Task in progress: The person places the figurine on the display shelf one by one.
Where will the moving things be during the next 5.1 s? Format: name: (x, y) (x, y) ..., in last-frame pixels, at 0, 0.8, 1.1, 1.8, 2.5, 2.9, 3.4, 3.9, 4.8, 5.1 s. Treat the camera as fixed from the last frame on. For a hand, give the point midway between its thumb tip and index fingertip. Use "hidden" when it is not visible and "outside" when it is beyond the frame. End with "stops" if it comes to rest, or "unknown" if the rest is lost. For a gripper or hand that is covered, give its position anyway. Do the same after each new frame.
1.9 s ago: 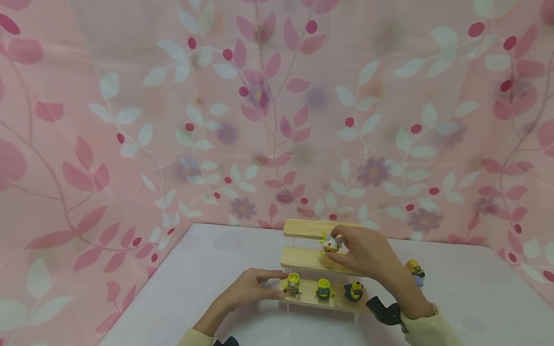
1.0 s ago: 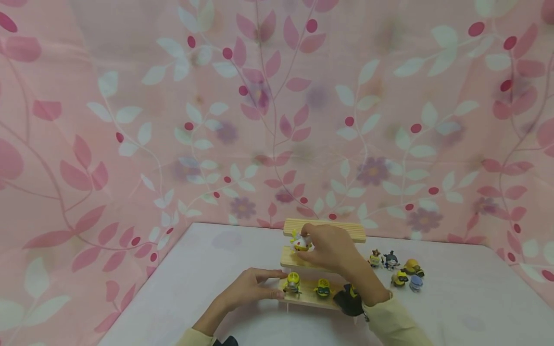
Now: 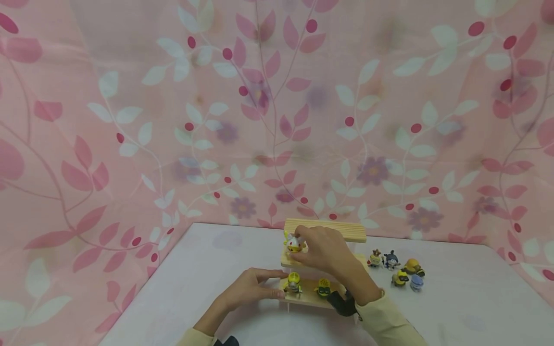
yellow minion figurine with black mask: (400, 278) (400, 278) (400, 278) (400, 278) (400, 278) (400, 278) (401, 277) (400, 275) (405, 264) (401, 260)
right hand: (291, 251) (298, 247) (315, 244) (363, 254) (387, 270) (395, 274) (401, 281) (400, 280) (403, 270) (400, 265)

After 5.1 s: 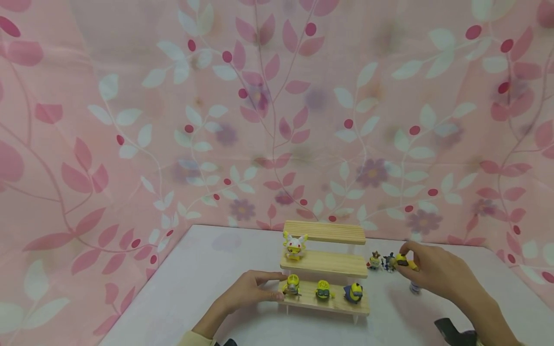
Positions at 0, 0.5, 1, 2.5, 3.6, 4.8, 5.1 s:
yellow minion figurine with black mask: (400, 261) (387, 255) (367, 251) (323, 253) stops
right hand: (400, 267) (386, 260) (366, 255) (322, 255) (331, 256) (372, 259) (383, 264)

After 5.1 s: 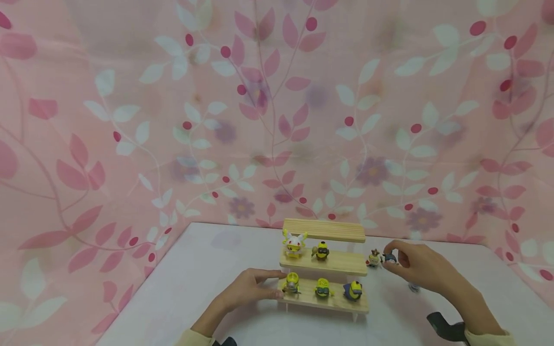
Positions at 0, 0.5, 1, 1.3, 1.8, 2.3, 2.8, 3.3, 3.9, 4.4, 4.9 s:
small blue figurine: (414, 286) (414, 286) (414, 286) (414, 286) (417, 281) (417, 279) (417, 274) (409, 266) (393, 258) (377, 255) (363, 253)
right hand: (383, 263) (396, 276) (407, 284) (410, 284) (412, 286) (413, 284) (413, 279) (406, 272) (388, 263) (372, 259) (359, 256)

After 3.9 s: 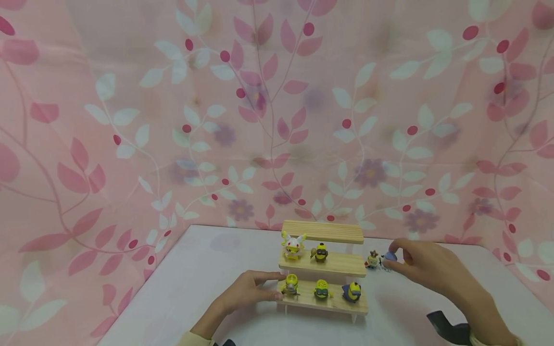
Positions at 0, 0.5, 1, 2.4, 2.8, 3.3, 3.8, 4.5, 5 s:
small blue figurine: (390, 259) (375, 255) (361, 254) (347, 256) stops
right hand: (386, 263) (370, 259) (358, 257) (354, 258) (364, 262) (370, 263) stops

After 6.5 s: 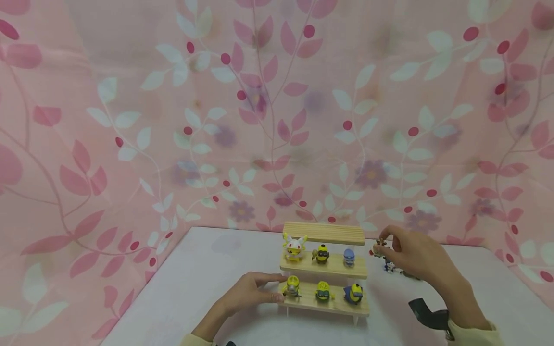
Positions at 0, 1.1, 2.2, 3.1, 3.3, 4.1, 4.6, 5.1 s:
minion figurine with brown crown: (379, 249) (319, 220) (295, 224) stops
right hand: (376, 248) (316, 221) (291, 221) (292, 219) (297, 221) (329, 228) (351, 232) (366, 238)

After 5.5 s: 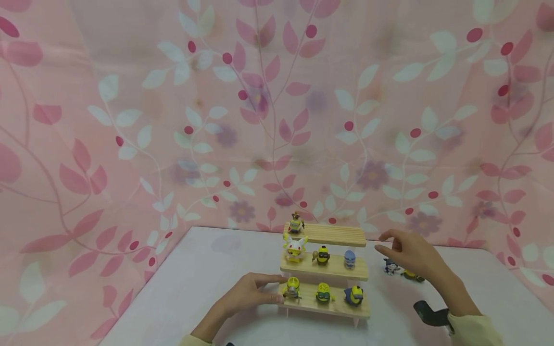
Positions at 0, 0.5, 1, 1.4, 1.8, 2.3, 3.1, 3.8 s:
black and white Kuromi figurine: (391, 265) (391, 265) (391, 265) (391, 265) (390, 264) (391, 261) (392, 248) (374, 235)
right hand: (377, 247) (388, 258) (390, 261) (391, 265) (391, 267) (391, 264) (391, 254) (373, 240)

